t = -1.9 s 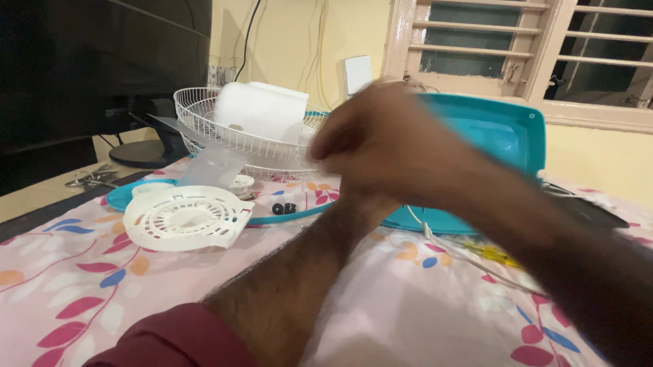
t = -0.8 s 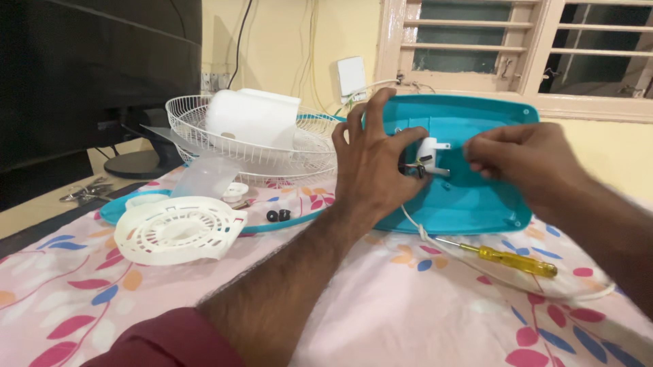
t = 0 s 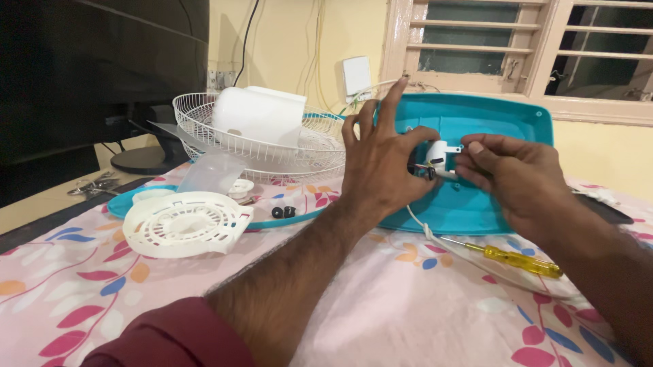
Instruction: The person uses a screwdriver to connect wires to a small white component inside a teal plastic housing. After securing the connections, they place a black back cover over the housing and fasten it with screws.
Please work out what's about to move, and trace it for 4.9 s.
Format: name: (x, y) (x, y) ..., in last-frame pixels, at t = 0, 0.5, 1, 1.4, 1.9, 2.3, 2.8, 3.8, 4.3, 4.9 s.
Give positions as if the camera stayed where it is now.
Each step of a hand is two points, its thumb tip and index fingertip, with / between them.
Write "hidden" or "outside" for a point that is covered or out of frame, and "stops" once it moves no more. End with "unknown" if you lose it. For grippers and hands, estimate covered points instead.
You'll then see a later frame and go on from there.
right hand: (473, 146)/(464, 145) (466, 146)/(456, 146) (468, 146)/(462, 143) (469, 148)/(464, 143) (469, 147)/(467, 146) (464, 148)/(465, 146) (464, 142)/(466, 142) (463, 156)/(476, 163) (457, 141)/(471, 167) (448, 141)/(468, 162)

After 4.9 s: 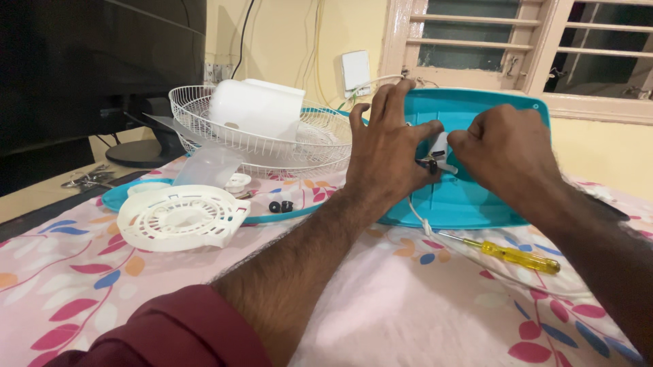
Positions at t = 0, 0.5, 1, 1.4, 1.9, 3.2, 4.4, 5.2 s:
yellow-handled screwdriver: (501, 252) (501, 252) (520, 247) (506, 156) (499, 156) (491, 156) (490, 146) (494, 153)
left hand: (433, 181)/(438, 132) (430, 176)/(436, 132) (437, 176)/(438, 135) (435, 177)/(437, 136) (434, 177)/(435, 135) (433, 177)/(437, 136) (432, 172)/(439, 137) (446, 133)/(437, 95)
right hand: (453, 137)/(473, 158) (467, 134)/(461, 147) (512, 247)/(510, 242) (505, 154)/(512, 167) (499, 153)/(506, 169) (471, 156)/(492, 154) (482, 145)/(499, 158) (492, 162)/(505, 172)

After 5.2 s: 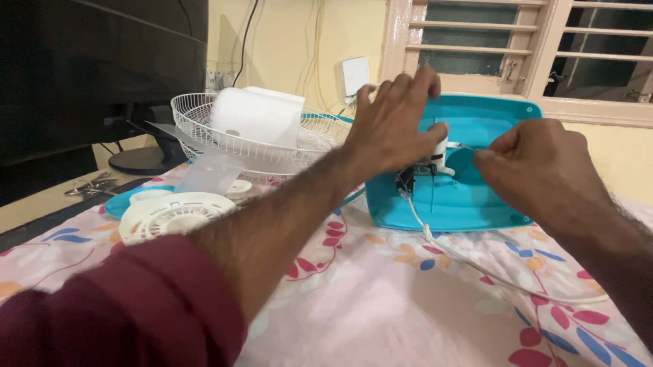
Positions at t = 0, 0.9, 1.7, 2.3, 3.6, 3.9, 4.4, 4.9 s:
left hand: (438, 132)/(430, 95) (445, 139)/(446, 91) (441, 152)/(448, 138) stops
right hand: (484, 160)/(497, 170) (478, 144)/(485, 166) (476, 134)/(489, 152) (476, 160)/(491, 161) (481, 152)/(504, 156) (473, 142)/(498, 169) (480, 162)/(497, 163) (467, 157)/(484, 160)

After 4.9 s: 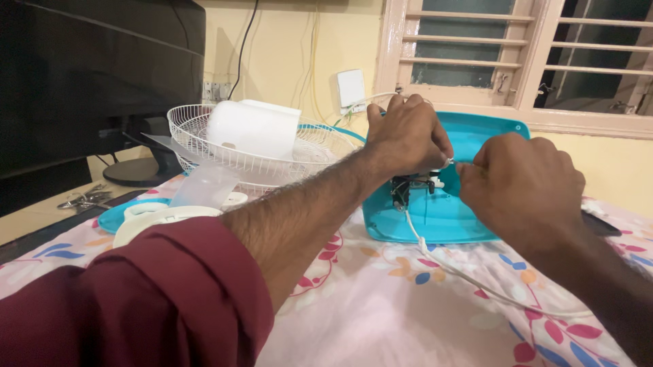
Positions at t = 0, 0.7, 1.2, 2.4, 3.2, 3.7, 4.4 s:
yellow-handled screwdriver: (475, 167) (479, 167) (486, 178) (475, 165) (475, 171) (473, 166) (469, 172)
right hand: (464, 174)/(480, 177) (482, 168)/(481, 165) (473, 183)/(491, 185) (466, 167)/(488, 180) (474, 170)/(479, 169) (462, 169)/(478, 178) (480, 166)/(507, 178)

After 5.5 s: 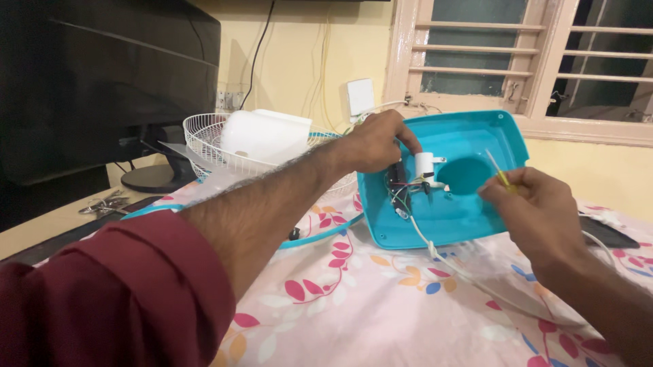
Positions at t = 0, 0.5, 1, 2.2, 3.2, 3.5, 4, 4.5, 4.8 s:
teal plastic fan base housing: (445, 180) (458, 186) stops
yellow-handled screwdriver: (506, 181) (483, 184) (478, 197) (485, 189) (489, 197) (487, 200) (497, 190) (491, 183) (492, 183)
small white cylindrical capacitor: (424, 165) (439, 173) (439, 174) (442, 178) (446, 183) stops
small metal screw: (443, 160) (443, 160) (443, 160) (443, 160) (443, 160) (443, 160) (443, 160) (458, 172) (460, 172)
left hand: (388, 152)/(415, 152) (415, 153)/(427, 163) (414, 204)/(435, 163) (414, 207)/(438, 169) (413, 182)/(444, 175) (415, 183)/(443, 174) (419, 175)/(444, 171) (444, 172)/(452, 167) (445, 175)/(453, 168)
right hand: (487, 189)/(488, 190) (463, 195)/(465, 181) (448, 208)/(452, 198) (468, 199)/(465, 202) (453, 218)/(472, 212) (457, 226)/(467, 217) (477, 203)/(477, 193) (485, 186)/(497, 190) (489, 186)/(501, 188)

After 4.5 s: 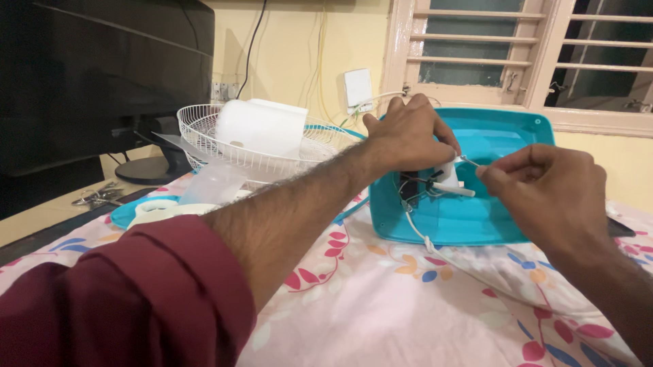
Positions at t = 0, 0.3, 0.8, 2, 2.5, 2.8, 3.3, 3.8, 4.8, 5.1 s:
yellow-handled screwdriver: (494, 172) (495, 172) (487, 161) (492, 181) (482, 184) (490, 182) (500, 176) (497, 174) (487, 165) (483, 168)
small white cylindrical capacitor: (448, 174) (448, 175) (445, 174) (445, 167) (445, 170) (445, 169) (445, 169) (447, 167) (446, 163) (444, 159)
left hand: (445, 160)/(454, 156) (446, 164)/(454, 157) (448, 167)/(455, 156) (441, 181)/(442, 155) (419, 194)/(446, 154) (426, 199)/(446, 150) (438, 198)/(444, 147) (433, 200)/(445, 153) (447, 189)/(437, 152) (445, 186)/(442, 150)
right hand: (487, 175)/(500, 179) (492, 175)/(504, 177) (488, 166)/(503, 166) (466, 187)/(466, 200) (457, 188)/(459, 192) (458, 190)/(463, 189) (455, 187)/(475, 170) (454, 190)/(477, 169) (464, 176)/(469, 157) (460, 179)/(467, 158)

